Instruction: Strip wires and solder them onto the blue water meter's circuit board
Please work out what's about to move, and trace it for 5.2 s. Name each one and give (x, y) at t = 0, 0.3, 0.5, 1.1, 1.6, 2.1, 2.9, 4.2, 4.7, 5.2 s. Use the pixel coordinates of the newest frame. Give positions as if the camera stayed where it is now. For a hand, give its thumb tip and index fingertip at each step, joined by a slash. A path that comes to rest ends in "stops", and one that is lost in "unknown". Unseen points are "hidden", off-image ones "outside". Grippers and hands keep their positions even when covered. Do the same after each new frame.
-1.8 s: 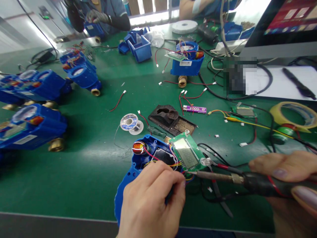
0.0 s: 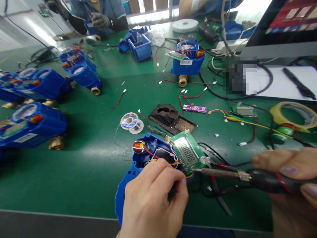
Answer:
black and red soldering iron: hidden hidden hidden (287, 154) (265, 124) (258, 114) (281, 130) (284, 151) (227, 112) (216, 129)
blue water meter with wired LCD board: (146, 167) (146, 167) (146, 167) (146, 167) (146, 167) (146, 167) (146, 167) (148, 170) (146, 174) (145, 177)
left hand: (177, 176)/(183, 185) (178, 175)/(184, 185) (177, 175)/(183, 186) (175, 174)/(183, 186) (169, 196)/(179, 188) unknown

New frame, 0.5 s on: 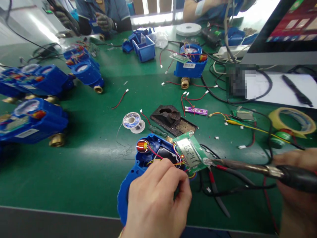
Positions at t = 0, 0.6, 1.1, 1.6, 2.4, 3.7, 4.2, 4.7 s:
black and red soldering iron: hidden (285, 158) (265, 128) (259, 118) (280, 134) (283, 154) (229, 116) (218, 131)
blue water meter with wired LCD board: (149, 167) (149, 167) (149, 167) (149, 167) (149, 167) (150, 169) (148, 173) (146, 177)
left hand: (180, 175)/(186, 186) (177, 174)/(185, 186) (171, 196)/(182, 187) unknown

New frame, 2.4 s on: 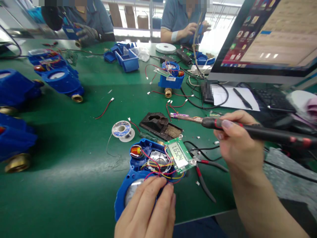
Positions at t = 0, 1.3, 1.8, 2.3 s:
black and red soldering iron: (235, 128) (239, 142) (205, 118) (199, 131)
blue water meter with wired LCD board: (144, 173) (145, 174) (143, 179) (141, 184)
left hand: (165, 194)/(172, 186) (166, 185)/(177, 180) unknown
right hand: (220, 122)/(222, 123) (244, 141)/(247, 139) (183, 119)/(185, 119) (200, 147)/(180, 147)

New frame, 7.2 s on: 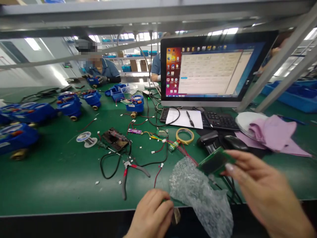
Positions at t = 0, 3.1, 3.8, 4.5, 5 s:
green circuit board with white label: (216, 162) hidden (162, 181) stops
bubble wrap bag: (201, 195) (259, 132) (244, 135) stops
test cable with yellow and green clips: (155, 138) hidden (158, 132) (184, 127) (183, 125)
right hand: (226, 164)/(226, 152) (261, 130)/(263, 130) (187, 151)/(186, 145) (200, 135)/(196, 131) (217, 142)/(218, 133)

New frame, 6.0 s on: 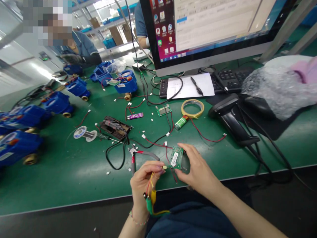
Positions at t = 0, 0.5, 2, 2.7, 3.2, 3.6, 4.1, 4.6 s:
green circuit board with white label: (177, 157) (182, 153) (168, 146) (169, 153) stops
test cable with yellow and green clips: (151, 200) (168, 190) hidden (171, 191) stops
left hand: (163, 170)/(161, 171) (167, 164)/(170, 164) unknown
right hand: (179, 168)/(177, 147) (193, 155)/(176, 142) (169, 155)/(170, 133) (175, 162)/(165, 143) (175, 162)/(167, 143) (175, 161)/(168, 146) (173, 154)/(167, 149) (172, 154)/(166, 150)

